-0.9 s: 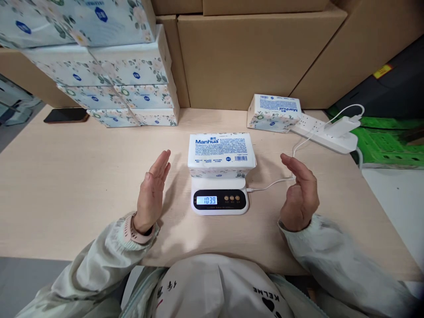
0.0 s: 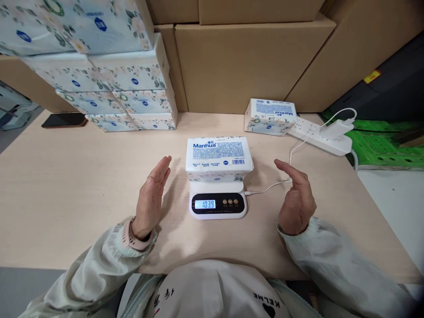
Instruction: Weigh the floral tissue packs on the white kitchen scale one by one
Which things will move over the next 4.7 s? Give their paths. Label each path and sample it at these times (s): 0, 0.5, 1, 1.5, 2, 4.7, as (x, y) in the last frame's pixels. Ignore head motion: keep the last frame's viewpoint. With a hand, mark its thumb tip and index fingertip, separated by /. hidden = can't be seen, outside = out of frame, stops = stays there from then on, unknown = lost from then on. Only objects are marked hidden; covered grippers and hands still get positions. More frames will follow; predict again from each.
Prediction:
floral Manhua tissue pack: (270, 117) (270, 117) (270, 117) (270, 117) (270, 117) (254, 109)
left hand: (149, 175)/(167, 159) (149, 175)/(166, 160) (148, 175)/(168, 161) (148, 174)/(168, 162) (149, 176)/(170, 163) (239, 87)/(251, 101)

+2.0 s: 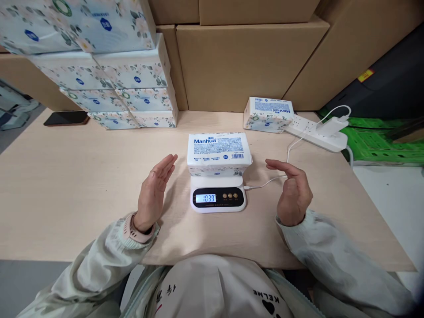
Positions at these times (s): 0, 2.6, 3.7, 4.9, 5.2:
floral Manhua tissue pack: (268, 115) (252, 106) (217, 152) stops
left hand: (153, 169)/(172, 157) (238, 84)/(250, 98) (146, 165)/(167, 154) (156, 167)/(172, 155) (172, 157)/(192, 146)
right hand: (285, 180)/(273, 163) (277, 101)/(267, 100) (301, 178)/(291, 162) (294, 175)/(280, 162) (247, 159)/(237, 141)

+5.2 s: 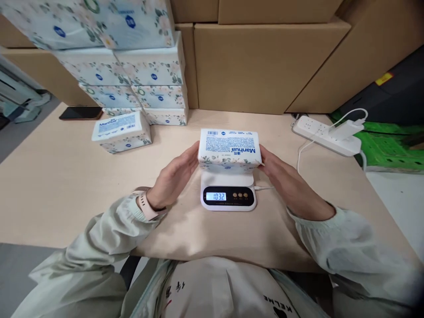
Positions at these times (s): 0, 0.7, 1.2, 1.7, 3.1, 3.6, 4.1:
floral Manhua tissue pack: (122, 132) (110, 133) (112, 128) (120, 123) stops
floral Manhua tissue pack: (229, 150) (183, 135) (161, 127) stops
floral Manhua tissue pack: (132, 23) (132, 23) (132, 23) (126, 11) (231, 156) stops
left hand: (189, 153)/(207, 143) (151, 142)/(130, 121) (130, 125)/(119, 115) outside/(94, 7) (166, 161)/(171, 156) stops

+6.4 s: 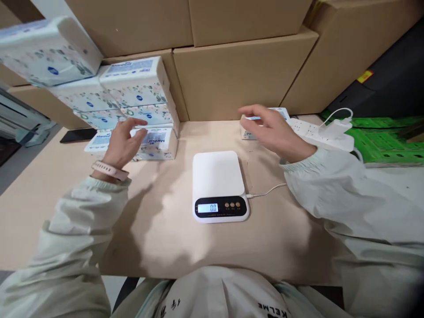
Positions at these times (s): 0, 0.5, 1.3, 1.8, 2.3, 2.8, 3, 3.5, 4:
floral Manhua tissue pack: (156, 144) (160, 145) (196, 150) (216, 162) stops
left hand: (152, 131)/(145, 124) (170, 154)/(160, 134) (152, 163)/(180, 150) (159, 180)/(167, 158) (148, 191)/(157, 162) (138, 192)/(160, 163) (140, 194)/(161, 164) (139, 191)/(161, 163) (144, 189)/(163, 167)
right hand: (239, 120)/(235, 113) (186, 140)/(184, 135) (228, 153)/(215, 135) (272, 183)/(271, 159) (291, 192)/(290, 164) (291, 180)/(286, 155) (291, 185)/(289, 155) (287, 184)/(286, 156) (284, 184)/(282, 158)

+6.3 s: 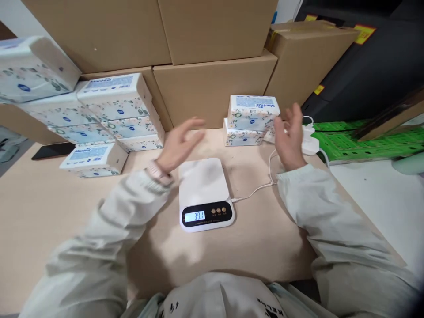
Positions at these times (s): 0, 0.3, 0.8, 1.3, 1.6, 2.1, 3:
floral Manhua tissue pack: (94, 160) (94, 160) (101, 160) (113, 160) (192, 169) (200, 170) (200, 170)
left hand: (205, 131)/(205, 126) (73, 151)/(68, 149) unknown
right hand: (273, 120)/(287, 104) (264, 130)/(268, 105) (137, 164)/(151, 171) unknown

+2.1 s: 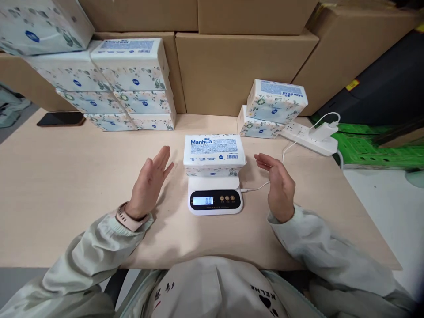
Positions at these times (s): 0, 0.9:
right hand: (272, 165)/(258, 153) (272, 174)/(259, 159)

